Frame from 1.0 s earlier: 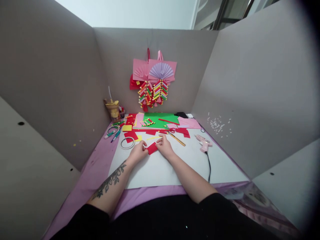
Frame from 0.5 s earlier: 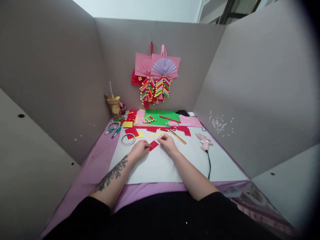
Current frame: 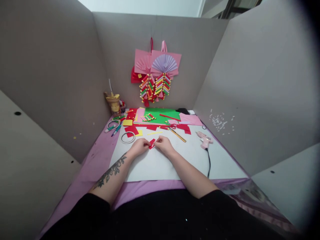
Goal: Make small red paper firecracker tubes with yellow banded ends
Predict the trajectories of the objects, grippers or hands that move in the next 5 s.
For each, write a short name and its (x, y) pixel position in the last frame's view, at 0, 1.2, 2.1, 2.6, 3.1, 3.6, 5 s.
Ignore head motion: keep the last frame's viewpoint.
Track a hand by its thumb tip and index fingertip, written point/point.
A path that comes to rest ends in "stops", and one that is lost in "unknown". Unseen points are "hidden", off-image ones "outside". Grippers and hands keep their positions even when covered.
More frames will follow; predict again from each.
left hand: (147, 146)/(151, 146) (149, 147)/(151, 147) (149, 148)/(150, 147) (149, 149)/(150, 147) (149, 148)/(151, 147) (149, 148)/(150, 147) (152, 144)/(148, 134)
right hand: (155, 143)/(157, 143) (153, 146)/(154, 146) (156, 142)/(156, 144) (158, 142)/(158, 144) (158, 142)/(158, 143) (158, 142)/(157, 143) (153, 140)/(158, 133)

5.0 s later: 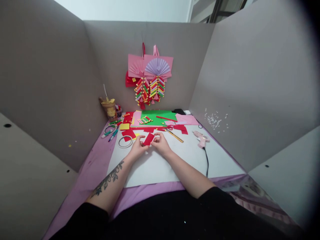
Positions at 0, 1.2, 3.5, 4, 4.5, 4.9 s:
small red paper rectangle: (149, 139) (151, 140) (148, 142) (144, 137) stops
red-handled scissors: (167, 127) (167, 127) hidden (160, 133) (152, 148) (151, 147)
white double-sided tape strip: hidden hidden (148, 146) (142, 133) hidden hidden
left hand: (150, 146)/(145, 137) (147, 140)/(147, 139) (145, 142)/(143, 139) (141, 137)/(139, 137) (138, 136)/(137, 136) (138, 136)/(137, 135)
right hand: (151, 143)/(155, 135) (156, 138)/(156, 139) unknown

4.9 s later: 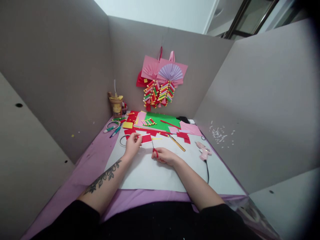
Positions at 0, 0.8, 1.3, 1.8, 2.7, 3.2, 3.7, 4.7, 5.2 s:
small red paper rectangle: (146, 139) (146, 138) (146, 138) (144, 137) (151, 141) (150, 140) (151, 151) stops
red-handled scissors: (154, 151) (155, 151) (155, 151) (160, 146) (157, 151) (156, 151) (162, 146) (154, 153) (155, 154)
white double-sided tape strip: hidden hidden hidden (144, 133) (150, 145) (149, 144) (151, 154) hidden hidden
left hand: (142, 137)/(141, 136) (142, 137)/(140, 136) (142, 137)/(140, 136) (140, 135)/(139, 136) (146, 139)/(143, 138) (145, 138)/(143, 138) (149, 144)/(146, 145) (152, 144)/(149, 147) (152, 144)/(152, 146)
right hand: (152, 154)/(153, 158) (152, 155)/(153, 158) (152, 156)/(154, 158) (157, 149)/(159, 151) (154, 154)/(154, 157) (154, 154)/(155, 157) (159, 149)/(160, 151) (160, 156)/(152, 162) (162, 157)/(152, 163)

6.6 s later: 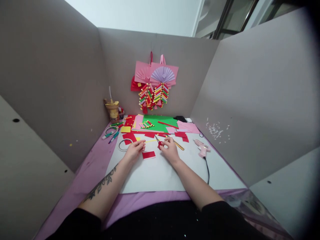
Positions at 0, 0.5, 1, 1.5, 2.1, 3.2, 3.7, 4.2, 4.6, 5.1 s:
red-handled scissors: (160, 143) (178, 136) stops
left hand: (146, 143)/(146, 141) (147, 145)/(146, 144) (149, 147)/(149, 147) (149, 146)/(148, 149) (150, 148)/(150, 150) (149, 146)/(150, 149) stops
right hand: (162, 145)/(162, 145) (164, 138)/(162, 137) (151, 147)/(150, 149) (150, 147)/(151, 149) (150, 147)/(151, 146) (151, 146)/(148, 146) (150, 148)/(145, 145) (151, 145)/(148, 143) (150, 148)/(147, 148) (152, 146)/(149, 147)

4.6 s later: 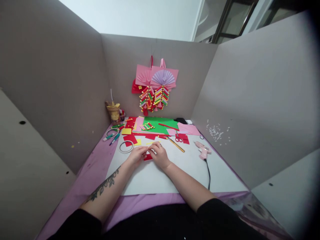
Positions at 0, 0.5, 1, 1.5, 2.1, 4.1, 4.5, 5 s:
right hand: (151, 150)/(148, 150) (152, 148)/(150, 148) (155, 145)/(155, 147) (189, 156)/(190, 158) (238, 189)/(239, 193) unknown

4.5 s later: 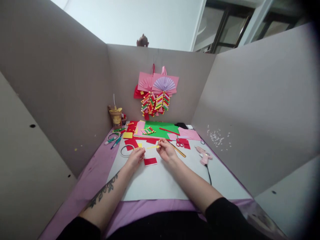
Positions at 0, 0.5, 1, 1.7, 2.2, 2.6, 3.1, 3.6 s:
left hand: (146, 149)/(145, 152) (152, 153)/(152, 153) (149, 152)/(147, 148) (147, 151)/(146, 150) (147, 152)/(147, 150) (151, 152)/(149, 157) (152, 151)/(150, 156) (153, 155)/(152, 158)
right hand: (159, 143)/(162, 141) (154, 148)/(155, 147) (150, 152)/(151, 152) (189, 161)/(189, 161) (217, 168)/(215, 169) (155, 148)/(156, 150) (141, 128)/(140, 128) (134, 125)/(131, 123)

